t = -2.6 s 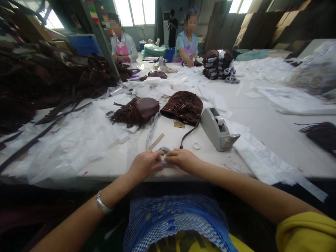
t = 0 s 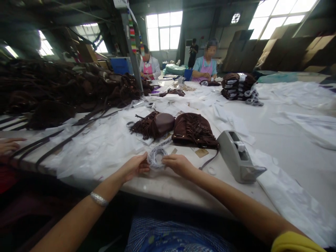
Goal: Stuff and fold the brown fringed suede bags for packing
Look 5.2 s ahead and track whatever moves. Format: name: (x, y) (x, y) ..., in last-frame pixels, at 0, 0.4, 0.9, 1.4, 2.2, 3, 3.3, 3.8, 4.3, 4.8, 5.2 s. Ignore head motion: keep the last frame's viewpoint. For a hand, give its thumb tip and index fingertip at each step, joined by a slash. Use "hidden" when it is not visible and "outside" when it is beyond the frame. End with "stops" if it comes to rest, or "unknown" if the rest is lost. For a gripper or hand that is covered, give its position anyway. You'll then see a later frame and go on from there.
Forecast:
coiled plastic-wrapped strap: (156, 158) (155, 157) (152, 159) (154, 164) (154, 165) (158, 166) (154, 169) (150, 167) (155, 165) stops
tan paper strip: (174, 152) (170, 158) (167, 163) (169, 168) (161, 165) (153, 161) (149, 163) (158, 170) (153, 168) (150, 168) (151, 172)
left hand: (150, 152)/(152, 159) (150, 151)/(155, 152) (150, 158)/(152, 157) (153, 164)/(154, 160) (156, 167)/(151, 160) (156, 169)/(150, 165) (153, 168)/(143, 156) (148, 167)/(144, 156) (152, 171)/(148, 165) (151, 172)/(150, 166) (150, 171)/(149, 169)
right hand: (165, 163)/(160, 163) (164, 161)/(157, 161) (171, 159)/(166, 158) (172, 165)/(171, 167) (157, 164)/(155, 166) (159, 168)/(154, 166) (157, 168)/(153, 167) (160, 169)/(153, 167) (155, 170)/(155, 170) (155, 170)/(156, 170) (154, 173)/(155, 170)

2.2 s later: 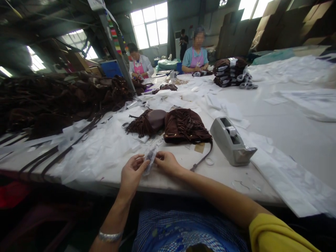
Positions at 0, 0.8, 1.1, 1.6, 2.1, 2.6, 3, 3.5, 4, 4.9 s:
coiled plastic-wrapped strap: (150, 160) (152, 160) (149, 163) (145, 162) (150, 159) (150, 159) (150, 160) (152, 155) (152, 155) (159, 157)
tan paper strip: (153, 158) (144, 157) (142, 158) (152, 164) (148, 164) (144, 164) (145, 166) (148, 163) (148, 159) (157, 164)
left hand: (150, 161)/(146, 155) (150, 163)/(145, 161) (147, 162)/(139, 153) (142, 162)/(139, 152) (147, 166)/(144, 160) (146, 166)/(145, 161) (145, 166)/(145, 164) (149, 165)/(148, 157) (149, 163)/(148, 156) (159, 167)/(154, 161)
right hand: (153, 158)/(151, 160) (152, 161)/(148, 161) (151, 162)/(148, 162) (153, 162)/(148, 161) (149, 164)/(150, 164) (149, 164)/(151, 164) (148, 167)/(150, 165) (150, 160)/(155, 162) (152, 160)/(152, 161) (247, 140)/(245, 144)

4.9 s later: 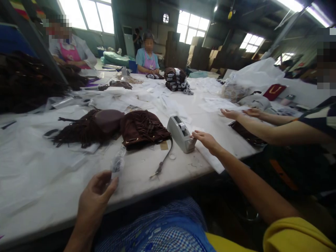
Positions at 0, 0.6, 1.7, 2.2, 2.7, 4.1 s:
coiled plastic-wrapped strap: (117, 166) (116, 168) (119, 166) (119, 166) (118, 167) (113, 175)
left hand: (118, 178)/(110, 172) (117, 178)/(109, 173) (117, 180)/(112, 174) (116, 181)/(111, 174) (114, 181)/(109, 174) (110, 182)/(106, 174)
right hand: (192, 132)/(191, 135) (198, 142)/(197, 143) (114, 177)/(120, 180) (121, 176)/(119, 182) (122, 175)/(119, 180) (127, 172)/(123, 174)

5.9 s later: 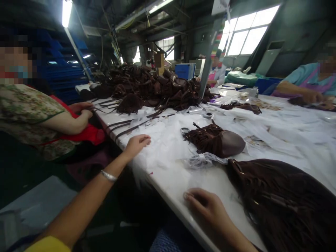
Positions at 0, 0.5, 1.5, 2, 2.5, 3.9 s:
translucent plastic sleeve: hidden (137, 131) (114, 147) (163, 209) (175, 209) (166, 197)
short brown strap with buckle: hidden hidden (195, 197) (195, 206) (192, 211) (194, 209)
left hand: (152, 142)/(152, 141) (143, 130)/(141, 128) (118, 151)/(120, 149) (164, 208)/(162, 201) (182, 207)/(181, 198) (175, 193)/(170, 188)
right hand: (188, 195)/(185, 198) (187, 195)/(186, 199) (194, 192)/(192, 195) (192, 205)/(191, 206) (187, 211)/(183, 210) (190, 208)/(190, 209)

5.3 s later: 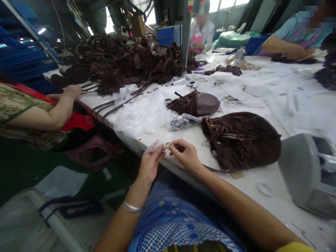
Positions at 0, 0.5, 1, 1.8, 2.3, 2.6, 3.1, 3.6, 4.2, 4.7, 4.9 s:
translucent plastic sleeve: (154, 148) (153, 148) (154, 149) (157, 151) (160, 152) (158, 149) (174, 150) (184, 154) (193, 159) (181, 159) (180, 159)
short brown strap with buckle: (171, 146) (171, 147) (170, 148) (171, 152) (175, 154) (179, 153) (191, 158) (195, 159) (205, 164) (209, 164) (209, 165)
left hand: (162, 147)/(159, 142) (161, 147)/(157, 143) (165, 149)/(159, 140) (171, 154)/(167, 144) (176, 154)/(171, 143) (178, 153)/(173, 143) (195, 160)/(189, 148) (206, 176)/(205, 174) (200, 162)/(199, 162) (219, 166)/(218, 167) (219, 166)/(219, 168)
right hand: (168, 147)/(169, 148) (168, 146)/(170, 147) (167, 150)/(169, 144) (176, 156)/(171, 143) (186, 157)/(179, 142) (194, 161)/(188, 147) (205, 167)/(200, 150) (205, 166)/(200, 159) (216, 170)/(215, 167) (216, 171)/(214, 162) (223, 172)/(222, 163)

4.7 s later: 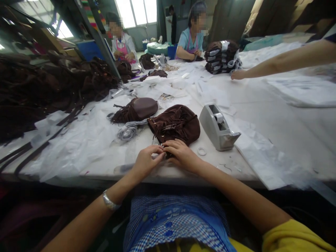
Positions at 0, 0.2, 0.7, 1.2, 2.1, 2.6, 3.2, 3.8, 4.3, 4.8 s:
translucent plastic sleeve: (131, 167) (131, 168) (132, 167) (143, 168) (123, 174) (138, 190) (161, 194) (164, 188) (167, 191) (164, 187)
short brown strap with buckle: (159, 157) (161, 158) (149, 164) (147, 167) (126, 173) (142, 186) (162, 187) (165, 182) stops
left hand: (165, 154)/(166, 156) (166, 154)/(167, 156) (153, 155)/(156, 148) (121, 175)/(123, 167) (118, 180)/(119, 169) (125, 190)/(129, 192) (154, 214)/(157, 218) (164, 202)/(162, 206) (164, 191)/(165, 194) (163, 199)/(162, 190)
right hand: (168, 159)/(163, 153) (173, 157)/(170, 150) (168, 158)/(165, 153) (168, 159)/(165, 152) (132, 169)/(128, 170) (146, 198)/(143, 194) (160, 203)/(159, 204) (167, 206)/(162, 196) (175, 193)/(170, 194) (169, 197)/(169, 197)

